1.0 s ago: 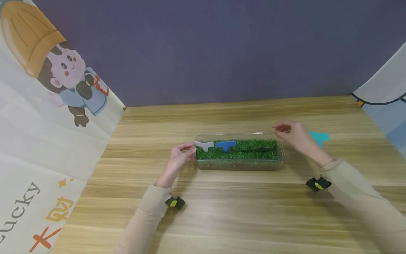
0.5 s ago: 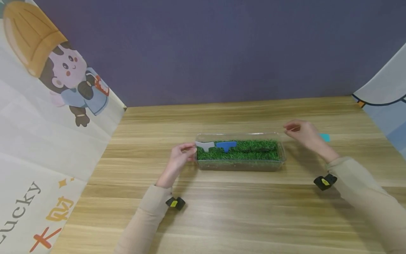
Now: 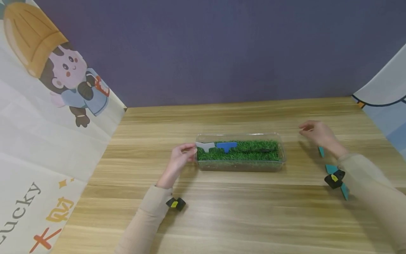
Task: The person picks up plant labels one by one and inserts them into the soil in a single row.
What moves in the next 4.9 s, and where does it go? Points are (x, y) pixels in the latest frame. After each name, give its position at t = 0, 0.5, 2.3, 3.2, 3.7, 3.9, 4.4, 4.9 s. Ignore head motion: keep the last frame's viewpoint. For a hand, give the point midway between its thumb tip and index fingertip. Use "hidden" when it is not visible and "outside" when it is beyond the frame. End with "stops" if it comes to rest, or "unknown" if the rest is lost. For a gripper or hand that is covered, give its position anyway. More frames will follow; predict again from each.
teal T-shaped plant label: (321, 149) (321, 149) hidden hidden hidden hidden (310, 131) (307, 126)
right hand: (303, 129) (314, 129) unknown

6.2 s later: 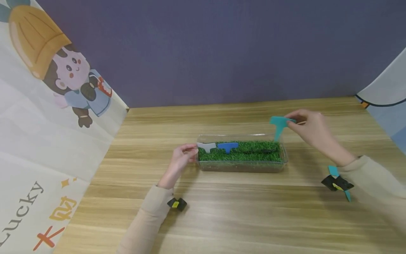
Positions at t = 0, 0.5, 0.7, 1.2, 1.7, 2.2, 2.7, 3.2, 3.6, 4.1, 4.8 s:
teal T-shaped plant label: (280, 124) (270, 129) (266, 131) (258, 135) (253, 140) (251, 143) (250, 145) (249, 145) stops
right hand: (290, 120) (279, 126) (276, 127) (268, 132) (262, 137) (260, 140) (259, 142) (259, 143) (257, 143) stops

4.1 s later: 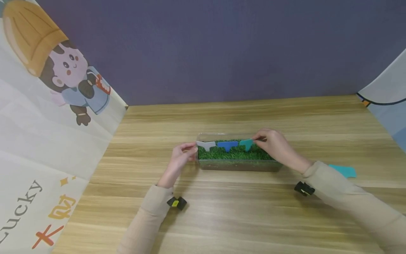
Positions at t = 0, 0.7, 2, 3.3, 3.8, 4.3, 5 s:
right hand: (256, 142) (255, 143) (254, 143) (284, 142) (304, 144) (320, 147) (332, 154)

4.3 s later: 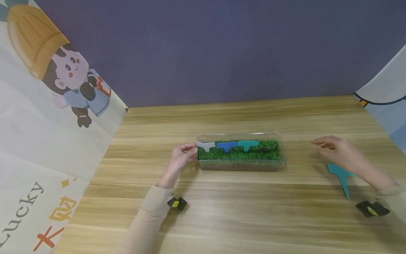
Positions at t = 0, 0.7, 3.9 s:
teal T-shaped plant label: (342, 176) (342, 176) (330, 163)
right hand: (318, 147) (330, 154) (337, 152)

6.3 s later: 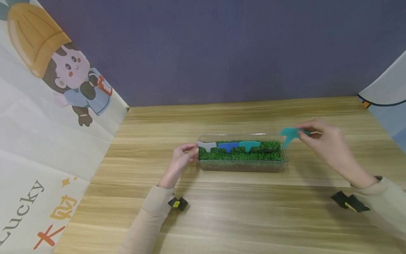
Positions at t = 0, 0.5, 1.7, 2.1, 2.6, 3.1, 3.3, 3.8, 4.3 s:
teal T-shaped plant label: (291, 135) (279, 139) (273, 144) (271, 145) (271, 145) (270, 145) (271, 145) (270, 146) hidden
right hand: (302, 131) (290, 135) (281, 142) (280, 143) stops

